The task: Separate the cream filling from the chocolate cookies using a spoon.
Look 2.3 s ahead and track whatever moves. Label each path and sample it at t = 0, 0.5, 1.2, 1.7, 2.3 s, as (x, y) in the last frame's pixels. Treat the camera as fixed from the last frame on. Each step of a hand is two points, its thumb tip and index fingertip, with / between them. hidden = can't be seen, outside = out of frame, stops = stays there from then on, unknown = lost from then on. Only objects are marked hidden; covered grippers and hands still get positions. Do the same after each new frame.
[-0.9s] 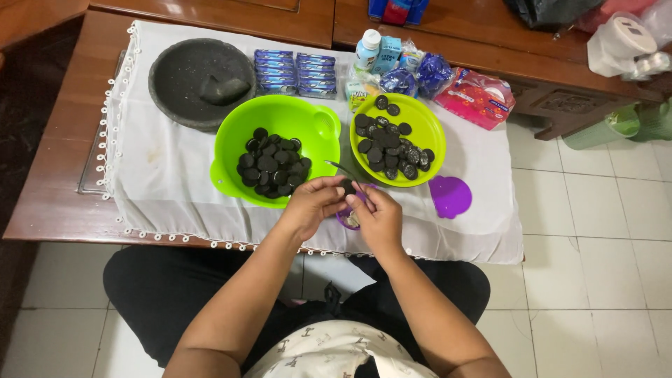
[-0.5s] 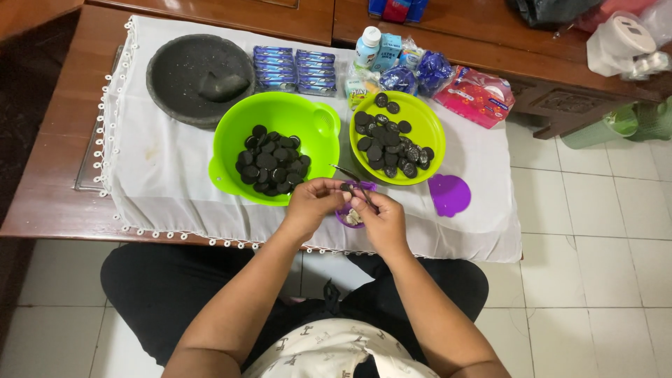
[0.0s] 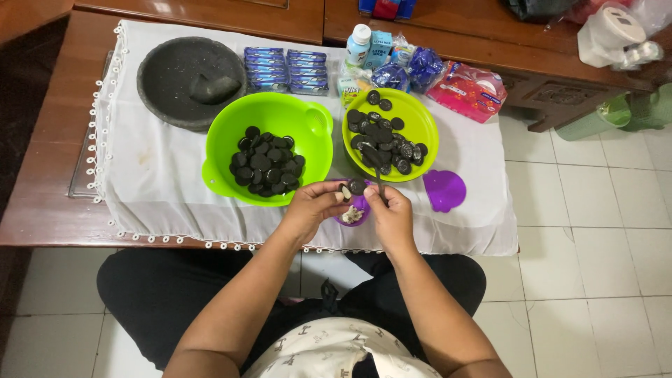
metal spoon: (378, 176) (422, 124) (367, 204) (369, 204) (409, 187)
left hand: (344, 196)/(345, 184) (334, 194)/(337, 182) (355, 204)/(347, 183) (356, 202)/(349, 183) (384, 155)/(376, 138)
right hand: (367, 189)/(364, 188) (420, 140)/(417, 143) (381, 228)/(376, 220) (382, 225)/(377, 217) (414, 216)/(408, 208)

